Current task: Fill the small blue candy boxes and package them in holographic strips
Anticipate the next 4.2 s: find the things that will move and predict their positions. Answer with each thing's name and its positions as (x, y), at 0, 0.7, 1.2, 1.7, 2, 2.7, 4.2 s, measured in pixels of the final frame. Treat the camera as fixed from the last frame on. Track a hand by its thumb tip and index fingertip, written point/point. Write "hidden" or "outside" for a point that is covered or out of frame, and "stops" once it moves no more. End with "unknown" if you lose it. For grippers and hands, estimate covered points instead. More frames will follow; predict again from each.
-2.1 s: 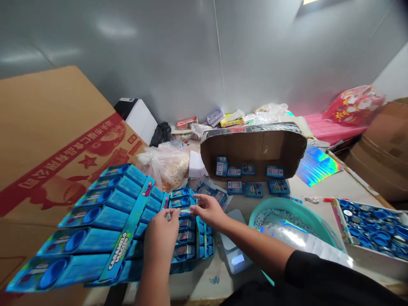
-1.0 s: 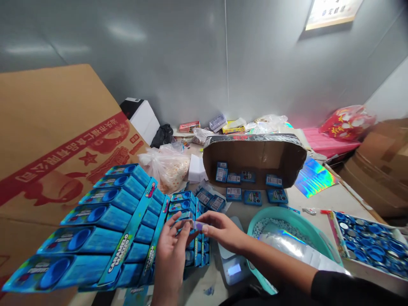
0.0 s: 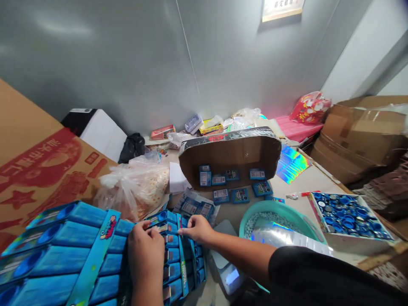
holographic sticker sheet: (288, 241) (285, 254) (289, 260) (314, 267) (306, 258) (293, 271) (285, 250)
holographic sticker strip: (166, 230) (156, 227) hidden hidden hidden hidden hidden
holographic sticker strip: hidden hidden hidden hidden (304, 244) (190, 254) (166, 217)
right hand: (174, 234)/(189, 228) (307, 249)/(308, 240) (317, 255)/(316, 250) (353, 268)/(342, 257) (349, 264)/(335, 251) (283, 236)/(278, 225) (169, 216)/(182, 216)

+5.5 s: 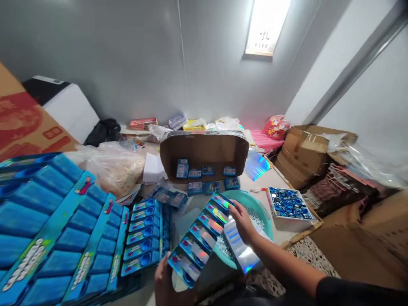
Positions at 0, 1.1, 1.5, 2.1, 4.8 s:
tray of six blue candy boxes: (201, 239) (268, 229) (266, 230) (261, 232) hidden
holographic sticker strip: (221, 204) (285, 227) hidden hidden hidden
left hand: (193, 268)/(178, 256) (239, 245)/(237, 220) (209, 256)/(211, 247) outside (178, 266)/(174, 264)
right hand: (226, 204)/(222, 204) (289, 226)/(280, 220) unknown

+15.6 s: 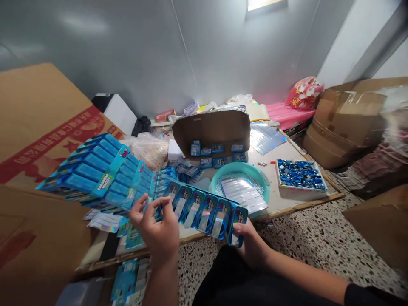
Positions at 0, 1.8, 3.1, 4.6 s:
tray of six blue candy boxes: (205, 212) (234, 202) (237, 205) (234, 197)
clear plastic sleeve: (159, 202) (225, 183) (229, 190) (232, 193)
left hand: (167, 195)/(168, 197) (224, 190)/(217, 182) (250, 231)/(230, 210) (242, 218)/(232, 212)

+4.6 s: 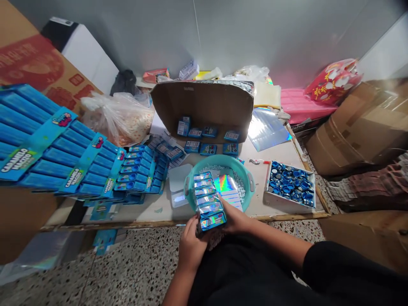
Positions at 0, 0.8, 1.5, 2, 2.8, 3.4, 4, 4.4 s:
left hand: (210, 227)/(202, 216) (198, 218)/(201, 219) (200, 215)/(203, 219) (199, 215)/(200, 213) (199, 217)/(202, 215) (198, 213)/(199, 208) (190, 206)/(194, 205) (195, 208)/(195, 205)
right hand: (217, 235)/(214, 193) (213, 210)/(211, 214) (205, 207)/(207, 211) (207, 203)/(207, 208) (213, 208)/(213, 212) (211, 201)/(212, 206) (200, 204)/(201, 208) (203, 203)/(203, 205)

